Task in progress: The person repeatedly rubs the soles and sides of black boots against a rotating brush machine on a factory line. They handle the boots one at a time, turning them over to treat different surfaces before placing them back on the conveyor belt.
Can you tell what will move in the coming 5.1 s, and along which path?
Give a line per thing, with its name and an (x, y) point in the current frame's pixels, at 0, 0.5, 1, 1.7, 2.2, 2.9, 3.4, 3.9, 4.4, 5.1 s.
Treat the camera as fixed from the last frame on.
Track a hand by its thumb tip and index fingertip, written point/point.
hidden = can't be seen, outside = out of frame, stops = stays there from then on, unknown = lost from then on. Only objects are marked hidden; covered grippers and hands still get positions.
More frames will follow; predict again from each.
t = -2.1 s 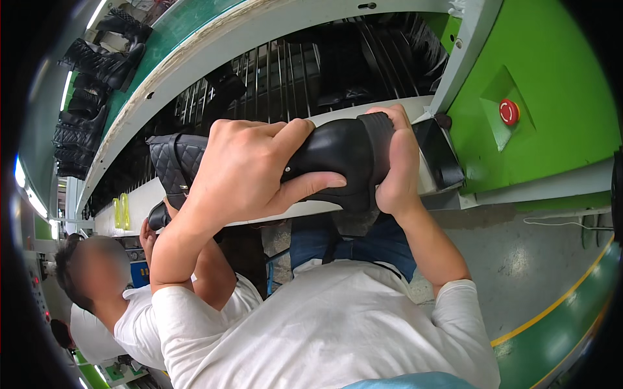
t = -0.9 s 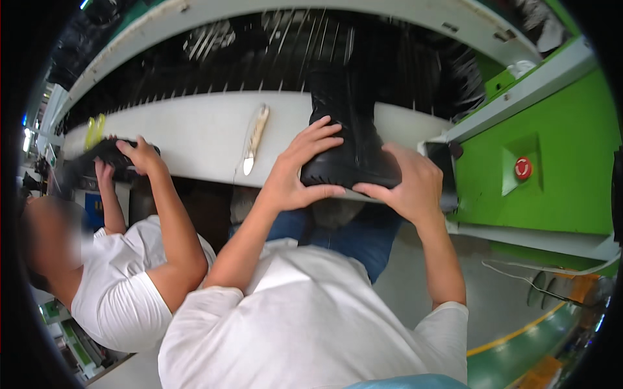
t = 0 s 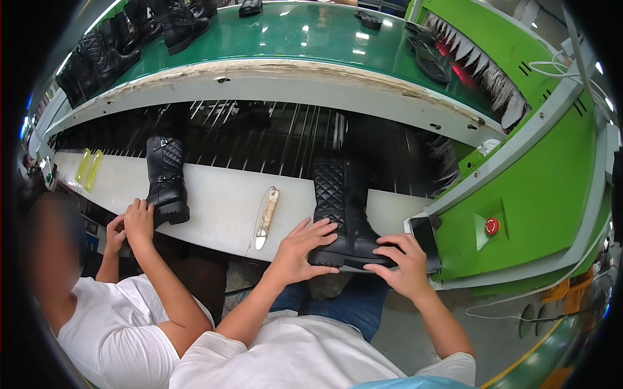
black quilted boot: (344, 216) (343, 210) (347, 210) (320, 216) (352, 235) (359, 221) (352, 222) (350, 218) (351, 218) (353, 227)
left hand: (335, 271)/(335, 238) (370, 273)/(379, 234) (373, 264)/(376, 223) (253, 226)/(304, 177) (234, 252)/(252, 189) (281, 207)/(290, 220) (298, 205)/(292, 222) (324, 268)/(325, 234) (333, 259)/(332, 236) (337, 263)/(340, 234)
right hand: (370, 267)/(379, 252) (378, 271)/(386, 260) (404, 277)/(414, 213) (451, 201)/(433, 133) (390, 223)/(370, 213) (369, 215)/(378, 205) (362, 217)/(379, 201) (340, 265)/(345, 250) (343, 261)/(349, 247) (349, 262)/(352, 252)

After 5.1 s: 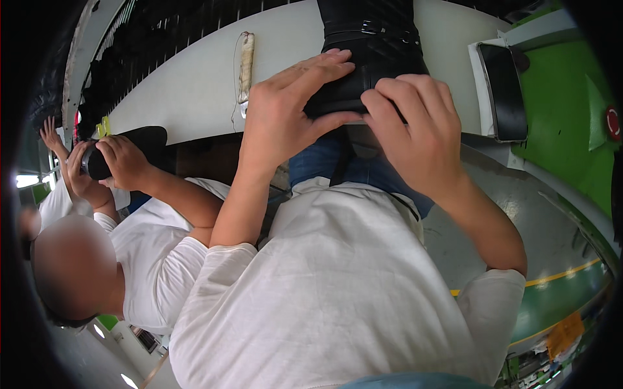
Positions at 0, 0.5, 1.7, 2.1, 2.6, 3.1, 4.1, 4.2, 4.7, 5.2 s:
black quilted boot: (368, 53) (374, 41) (485, 17) outside (198, 74) (221, 86) hidden hidden hidden hidden
left hand: (354, 117)/(348, 69) (355, 107)/(351, 64) (310, 50)/(286, 13) (286, 52)/(266, 29) (263, 82)/(219, 74) (194, 127)/(198, 90) unknown
right hand: (372, 114)/(371, 99) (369, 117)/(376, 83) (453, 85)/(509, 61) (390, 43)/(362, 26) (378, 49)/(378, 50) (322, 71)/(351, 117) (324, 79)/(331, 76) (329, 73)/(336, 73) (323, 19)/(328, 3) outside

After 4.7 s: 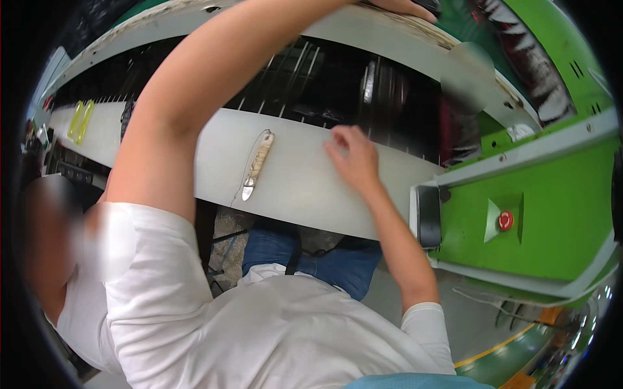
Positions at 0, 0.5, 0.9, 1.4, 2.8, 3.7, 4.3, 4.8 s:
black quilted boot: hidden hidden hidden (401, 204) (393, 190) (401, 183) (392, 179) (402, 168)
black rubber sole: (428, 6) outside outside hidden (304, 208) stops
left hand: (432, 21)/outside (432, 18)/(427, 11) (432, 12)/(424, 10) unknown
right hand: (324, 146)/(332, 135) (350, 78)/(365, 61) (363, 90)/(370, 73) (383, 155)/(371, 148) (435, 143)/(419, 157) (479, 148)/(470, 126) (406, 173)/(401, 154) (422, 170)/(404, 150)

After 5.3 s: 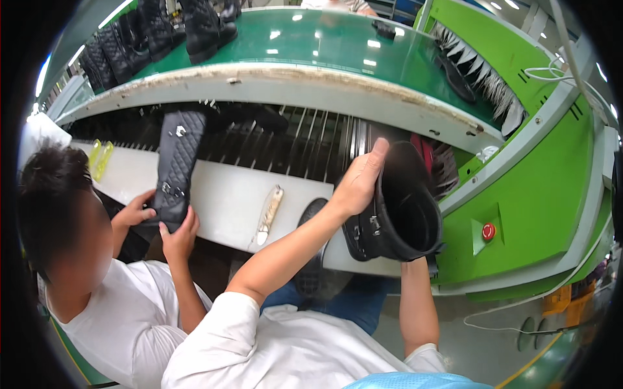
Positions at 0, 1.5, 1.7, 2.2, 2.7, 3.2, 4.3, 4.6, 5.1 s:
black quilted boot: (391, 212) (362, 283) (358, 290) (391, 288) (361, 285) (357, 282) (355, 283) (358, 289) (361, 309)
black rubber sole: (311, 248) (335, 236) (326, 252) (334, 244) (340, 210) (335, 195) (331, 203) (342, 201) (349, 220)
left hand: (373, 138)/(401, 159) (346, 179)/(356, 177) (336, 178)/(346, 177) (334, 212)/(336, 208) (349, 188)/(355, 175) (358, 219)/(355, 176) (356, 227)/(353, 188) (360, 232)/(356, 192) (372, 255)/(363, 209)
right hand: (419, 204)/(392, 192) (390, 263)/(355, 239) (382, 254)/(343, 242) (412, 250)/(359, 241) (384, 274)/(352, 247) (377, 276)/(345, 249) (377, 275)/(338, 252) (381, 279)/(343, 251) (374, 284)/(360, 256)

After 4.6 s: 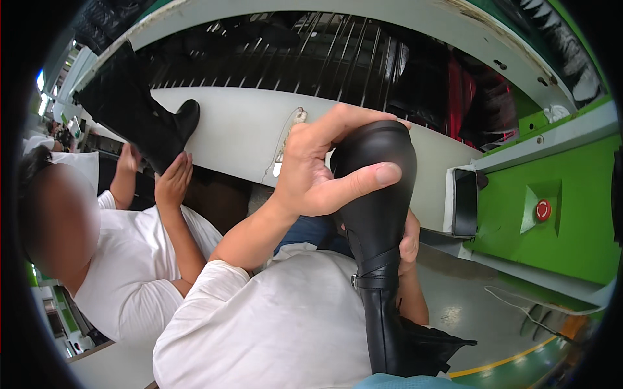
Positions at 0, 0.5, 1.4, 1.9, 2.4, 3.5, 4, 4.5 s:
black quilted boot: (378, 253) (377, 278) (396, 263) (413, 256) (412, 161) (373, 173) (381, 175) (400, 174)
black rubber sole: (365, 131) (378, 164) (369, 189) (366, 184) (379, 233) (359, 226) (361, 227) (382, 245)
left hand: (389, 178)/(388, 120) (402, 219)/(396, 147) (337, 228)/(343, 184) (340, 223)/(348, 190) (333, 228)/(337, 191) (349, 235)/(342, 211) (356, 237)/(347, 203) (352, 250)/(354, 229)
right hand: (409, 244)/(368, 193) (400, 242)/(389, 201) (437, 222)/(452, 198) (434, 215)/(424, 190) (440, 179)/(449, 186) (360, 235)/(366, 201) (372, 233)/(377, 183) (423, 191)/(429, 184)

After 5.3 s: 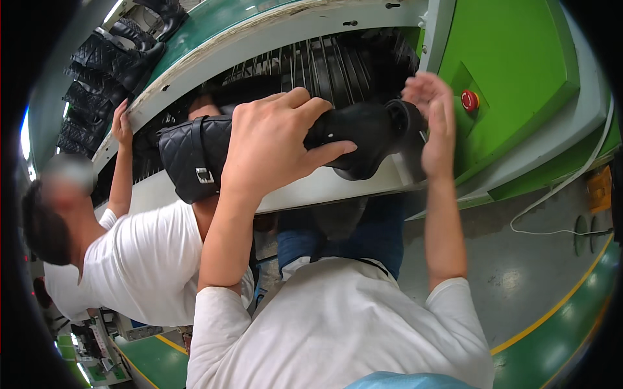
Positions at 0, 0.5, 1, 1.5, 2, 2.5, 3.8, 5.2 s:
black quilted boot: (292, 146) (283, 125) (278, 128) (278, 126) (255, 123) (271, 142) (307, 145) (318, 155)
black rubber sole: (409, 136) (363, 117) (357, 115) (351, 117) (317, 144) (357, 134) (325, 174) (370, 182)
left hand: (338, 148)/(320, 107) (322, 131)/(304, 96) (314, 137)/(302, 93) (317, 133)/(299, 94) (285, 107)/(284, 110) (309, 168)/(302, 115) (273, 178)/(286, 137) (361, 195)/(359, 150)
right hand: (412, 105)/(403, 77) (378, 87)/(352, 87) (362, 91)/(345, 94) (352, 94)/(346, 101) (295, 172)/(327, 111) (363, 114)/(352, 104) (344, 183)/(364, 130) (373, 189)/(374, 156)

